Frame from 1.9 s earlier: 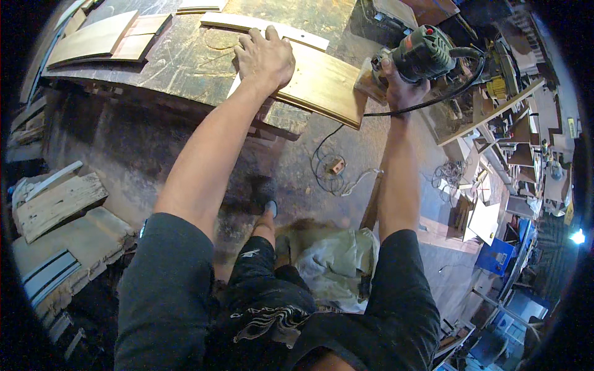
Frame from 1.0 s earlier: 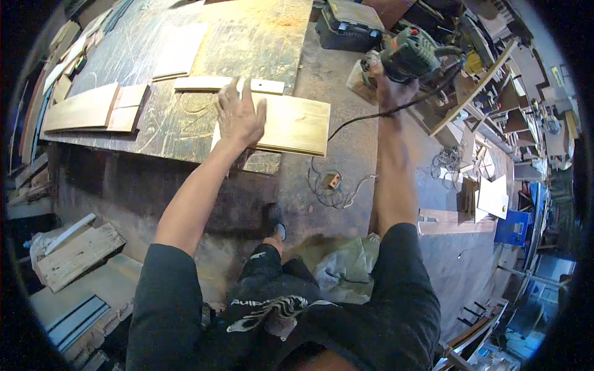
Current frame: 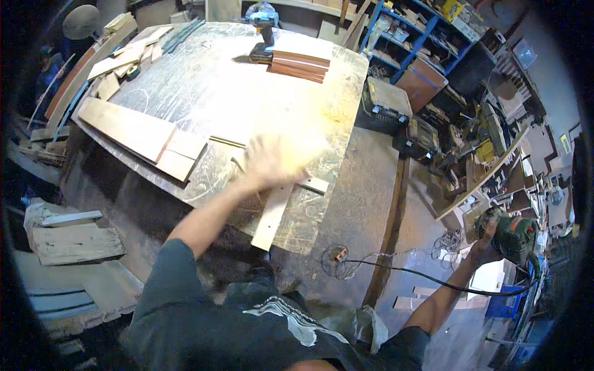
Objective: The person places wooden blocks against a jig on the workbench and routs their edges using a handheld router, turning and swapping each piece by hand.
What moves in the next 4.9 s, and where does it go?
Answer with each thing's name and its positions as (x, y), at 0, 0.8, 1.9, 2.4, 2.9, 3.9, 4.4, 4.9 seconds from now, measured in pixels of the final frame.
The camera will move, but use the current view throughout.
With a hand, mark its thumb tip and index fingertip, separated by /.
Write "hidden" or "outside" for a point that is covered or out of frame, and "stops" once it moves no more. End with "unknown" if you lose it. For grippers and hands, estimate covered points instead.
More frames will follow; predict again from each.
green handheld router: (510, 237) (506, 316) (481, 307) (473, 317) (458, 343) (461, 351) (456, 354) (438, 356)
light wooden block: (295, 148) (317, 59) hidden hidden hidden hidden hidden hidden
light wooden block: (237, 114) hidden (307, 212) (299, 212) (306, 214) (302, 223) (306, 211) (307, 213)
left hand: (297, 180)/(285, 141) (305, 77)/(311, 53) (330, 247)/(300, 212) (325, 227)/(294, 199) (323, 256)/(320, 219) (301, 268)/(300, 250) (311, 249)/(315, 230) (307, 224)/(285, 193)
right hand: (496, 238)/(506, 225) (493, 315)/(501, 307) (469, 295)/(482, 286) (457, 305)/(480, 300) (441, 329)/(465, 323) (444, 341)/(472, 328) (435, 341)/(464, 332) (416, 338)/(447, 328)

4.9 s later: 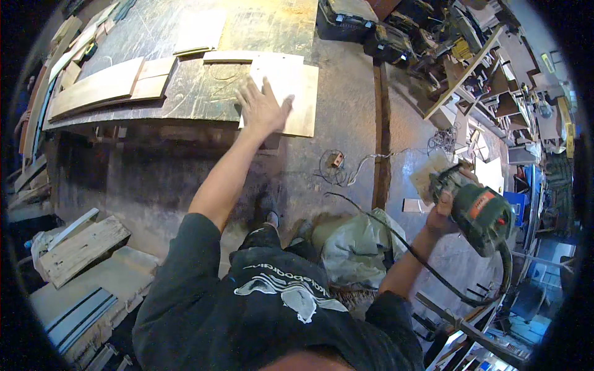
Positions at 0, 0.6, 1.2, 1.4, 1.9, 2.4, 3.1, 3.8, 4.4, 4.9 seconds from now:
green handheld router: (475, 211) (371, 137) (357, 117) (356, 117) (353, 116) (355, 112) (350, 110) (345, 96) (338, 85) (339, 74)
left hand: (292, 101)/(262, 77) (273, 77)/(244, 71) (267, 71)/(248, 69) (262, 73)/(249, 69) (263, 74)/(250, 69) (263, 74)/(250, 69) (265, 73)/(249, 70) (266, 74)/(247, 72) (264, 77)/(245, 74) (265, 78)/(246, 77)
right hand: (444, 189)/(472, 178) (332, 144)/(351, 126) (327, 128)/(343, 109) (326, 125)/(342, 107) (326, 124)/(338, 108) (329, 120)/(342, 105) (321, 121)/(335, 103) (314, 114)/(323, 100) (311, 105)/(320, 82) (312, 91)/(320, 72)

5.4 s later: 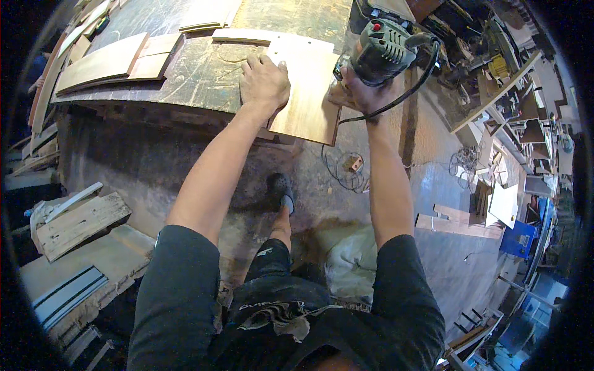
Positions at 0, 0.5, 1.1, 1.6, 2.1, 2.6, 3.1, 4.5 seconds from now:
green handheld router: (378, 54) (379, 43) (377, 32) (395, 25) (507, 148) (513, 176) (485, 158) (429, 99)
light wooden block: (307, 96) (308, 96) (309, 96) (307, 98) (313, 96) (334, 107) (331, 83) (341, 83)
left hand: (282, 63)/(262, 62) (284, 67)/(263, 63) (283, 66)/(262, 64) (289, 76)/(266, 59) (334, 130)/(318, 74) (321, 145)/(347, 102) (309, 106)/(328, 72) (296, 42)/(279, 37)
right hand: (341, 69)/(355, 49) (344, 55)/(359, 40) (345, 43)/(362, 26) (366, 28)/(388, 24) (482, 130)/(504, 129) (488, 155)/(518, 156) (448, 141)/(480, 133) (398, 103)/(411, 91)

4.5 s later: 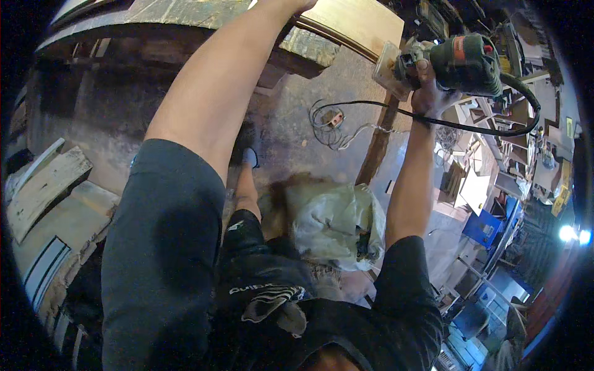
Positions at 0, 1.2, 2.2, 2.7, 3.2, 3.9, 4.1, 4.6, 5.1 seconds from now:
green handheld router: (457, 65) (453, 45) (450, 25) (450, 15) (450, 12) (507, 72) (527, 133) (529, 184) (518, 196)
light wooden block: (353, 22) (343, 17) (337, 20) (341, 22) (340, 23) (353, 23) (337, 16) (315, 43) (316, 40)
left hand: outside outside outside outside outside outside (390, 47)/outside (330, 115)/(332, 94) (337, 68)/(351, 53)
right hand: (422, 58)/(436, 51) (415, 39)/(431, 35) (414, 17)/(428, 15) (415, 9)/(437, 6) (418, 3)/(433, 4) (481, 53)/(505, 65) (509, 115)/(527, 130) (516, 161)/(533, 175) (500, 168)/(522, 186)

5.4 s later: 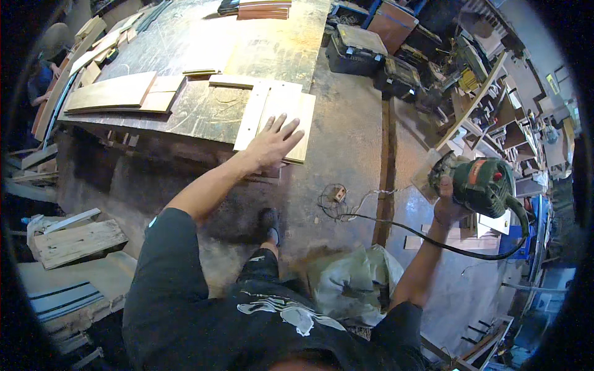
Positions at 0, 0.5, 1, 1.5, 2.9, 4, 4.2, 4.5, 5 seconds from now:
green handheld router: (477, 184) (444, 175) (360, 148) (345, 137) (346, 136) (346, 133) (340, 132) (336, 124) (333, 117)
left hand: (283, 161)/(301, 129) (289, 137)/(276, 110) (277, 105)/(257, 94) (268, 99)/(259, 92) (268, 102)/(263, 93) (268, 98)/(262, 92) (267, 102)/(261, 93) stops
right hand: (439, 175)/(481, 176) (404, 172)/(441, 157) (322, 164)/(342, 144) (314, 149)/(334, 128) (316, 145)/(336, 127) (316, 145)/(335, 127) (312, 143)/(327, 128) (306, 139)/(324, 121) (302, 135)/(316, 113)

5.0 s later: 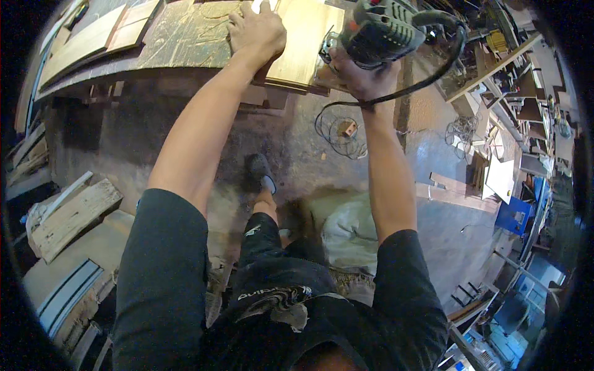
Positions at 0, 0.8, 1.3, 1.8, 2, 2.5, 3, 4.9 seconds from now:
green handheld router: (377, 33) (374, 17) (377, 7) (379, 2) (379, 0) outside outside (525, 150)
light wooden block: (302, 45) (299, 47) (300, 52) (303, 54) (304, 55) (302, 54) (302, 54) (331, 44)
left hand: (274, 19)/(264, 3) (272, 24)/(262, 7) (274, 23)/(262, 11) (274, 24)/(263, 12) (276, 24)/(264, 11) (275, 26)/(264, 14) (275, 24)/(263, 13) (317, 71)/(347, 37)
right hand: (331, 51)/(351, 26) (328, 35)/(343, 13) (334, 22)/(352, 7) (340, 10)/outside (342, 6)/outside (342, 1)/outside outside (490, 120)/(513, 116)

